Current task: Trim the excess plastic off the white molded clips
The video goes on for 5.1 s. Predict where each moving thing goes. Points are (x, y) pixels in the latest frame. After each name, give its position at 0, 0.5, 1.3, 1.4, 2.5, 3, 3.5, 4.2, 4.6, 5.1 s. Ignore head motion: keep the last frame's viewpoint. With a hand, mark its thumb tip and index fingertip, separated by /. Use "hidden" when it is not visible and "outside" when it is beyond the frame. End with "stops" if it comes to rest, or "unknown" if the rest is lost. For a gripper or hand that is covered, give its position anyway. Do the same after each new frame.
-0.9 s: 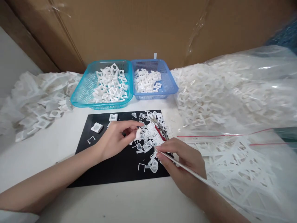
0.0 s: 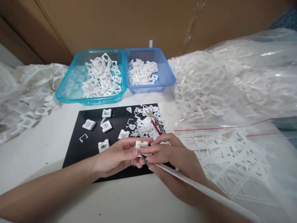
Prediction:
long thin trimming knife: (207, 191) (200, 186) (206, 164) (214, 180) (209, 195) (209, 193) (190, 203) (190, 198) (191, 195) (189, 177)
white molded clip: (142, 149) (143, 150) (141, 149) (141, 148) (143, 152) (143, 155) (141, 156) (137, 165) (144, 146) (140, 146)
left hand: (140, 151)/(151, 139) (140, 149)/(152, 143) (139, 145)/(151, 146) (139, 145)/(149, 148) (142, 163)/(148, 143) (142, 170)/(148, 146) (142, 174)/(146, 149) (136, 173)/(147, 155) (145, 146)/(152, 137) (141, 146)/(150, 134)
right hand: (150, 161)/(148, 168) (160, 145)/(151, 149) (152, 156)/(148, 160) (154, 153)/(149, 160) (150, 164)/(149, 168) (150, 165)/(150, 171) (150, 161)/(149, 173) unknown

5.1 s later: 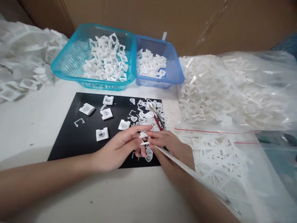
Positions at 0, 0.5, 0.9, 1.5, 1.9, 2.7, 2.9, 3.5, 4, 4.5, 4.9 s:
long thin trimming knife: (193, 173) (194, 175) (187, 183) (174, 187) (173, 185) (196, 174) (196, 174) (171, 182) (162, 186) (195, 175) (204, 153)
left hand: (143, 138)/(153, 128) (146, 140)/(157, 128) (145, 140)/(156, 128) (145, 138)/(156, 128) (146, 139)/(154, 129) (144, 136)/(151, 129) (144, 135)/(151, 128) (145, 137)/(153, 129) (147, 136)/(154, 135) (146, 139)/(148, 133) (146, 141)/(138, 139)
right hand: (154, 143)/(148, 144) (153, 145)/(147, 144) (152, 143)/(145, 144) (148, 142)/(146, 143) (153, 136)/(149, 137) (153, 143)/(147, 143) (153, 142)/(148, 143) (148, 144)/(142, 143) (149, 144)/(143, 144) (169, 131)/(164, 129) (160, 134)/(157, 135)

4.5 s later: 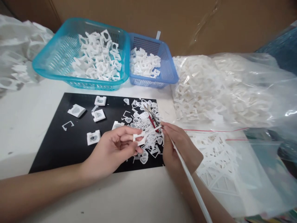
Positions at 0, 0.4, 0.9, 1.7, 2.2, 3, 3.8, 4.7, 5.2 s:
long thin trimming knife: (189, 177) (198, 153) (186, 144) (183, 181) (205, 155) (165, 184) (160, 187) (200, 148) (200, 154)
white molded clip: (140, 138) (138, 140) (133, 142) (132, 140) (131, 141) (131, 142) (132, 142) (133, 140) (138, 142)
left hand: (141, 141)/(142, 134) (141, 143)/(132, 142) (141, 143)/(138, 138) (141, 142)/(139, 139) (140, 143)/(135, 139) (139, 143)/(135, 141) (139, 144)/(136, 141) (143, 142)/(140, 136) (139, 148)/(148, 130)
right hand: (164, 131)/(159, 130) (154, 135)/(151, 137) (150, 140)/(150, 143) (148, 146)/(141, 143) (158, 132)/(156, 132) (143, 152)/(133, 146) (143, 152)/(132, 143) (161, 129)/(159, 130) (160, 132)/(158, 133)

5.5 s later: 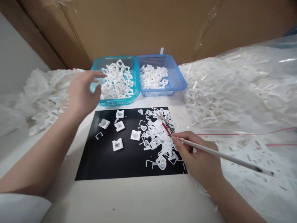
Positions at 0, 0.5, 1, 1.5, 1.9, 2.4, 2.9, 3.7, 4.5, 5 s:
long thin trimming knife: (219, 155) (222, 161) (235, 186) (241, 196) (217, 160) (251, 180) (227, 181) (182, 197) (225, 164) (193, 175)
white molded clip: (135, 135) (140, 138) (157, 143) (157, 144) (155, 141) (158, 147) (157, 146) (157, 144) (151, 143) (149, 147)
left hand: (110, 85)/(111, 73) (141, 143)/(141, 137) (155, 143)/(162, 150) (158, 145)/(162, 146) (156, 148)/(162, 135) (157, 152)/(163, 139) (157, 152)/(161, 138) (154, 151)/(158, 142) (152, 145)/(152, 140) (146, 142)/(152, 136)
right hand: (175, 138)/(173, 140) (173, 142)/(170, 142) (169, 155)/(167, 157) (171, 152)/(165, 152) (170, 149)/(166, 151) (188, 137)/(183, 135) (166, 152)/(163, 156) (159, 157)/(154, 156) (182, 134)/(177, 134) (158, 150)/(152, 154)

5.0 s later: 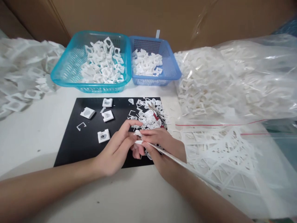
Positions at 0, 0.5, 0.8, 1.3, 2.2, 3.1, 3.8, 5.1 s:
long thin trimming knife: (182, 164) (188, 168) (189, 172) (169, 185) (188, 165) hidden (206, 157) (174, 177)
left hand: (136, 133)/(142, 127) (135, 134)/(143, 127) (135, 134)/(144, 127) (135, 134)/(143, 126) (136, 132)/(142, 124) (137, 136)/(146, 125) (146, 138)/(144, 133) (146, 140)/(138, 136)
right hand: (147, 140)/(141, 145) (146, 141)/(138, 139) (146, 142)/(138, 138) (145, 144)/(136, 142) (146, 140)/(140, 140) unknown

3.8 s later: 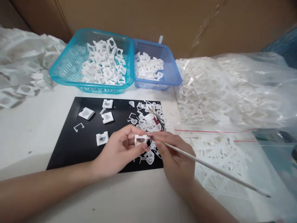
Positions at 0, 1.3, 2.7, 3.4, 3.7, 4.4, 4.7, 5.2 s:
long thin trimming knife: (208, 165) (175, 184) (169, 185) (191, 166) (177, 180) (166, 182) (192, 165) (205, 159)
left hand: (147, 143)/(145, 137) (147, 145)/(138, 140) (140, 144)/(138, 140) (140, 143)/(137, 142) (138, 145)/(138, 142) (143, 143)/(139, 141) (144, 142)/(139, 139) (145, 140)/(139, 135)
right hand: (159, 139)/(154, 136) (149, 148)/(139, 144) (147, 149)/(136, 146) (148, 145)/(143, 145) (147, 147)/(140, 147) (151, 143)/(143, 139) (154, 136)/(150, 135) (163, 133)/(160, 134)

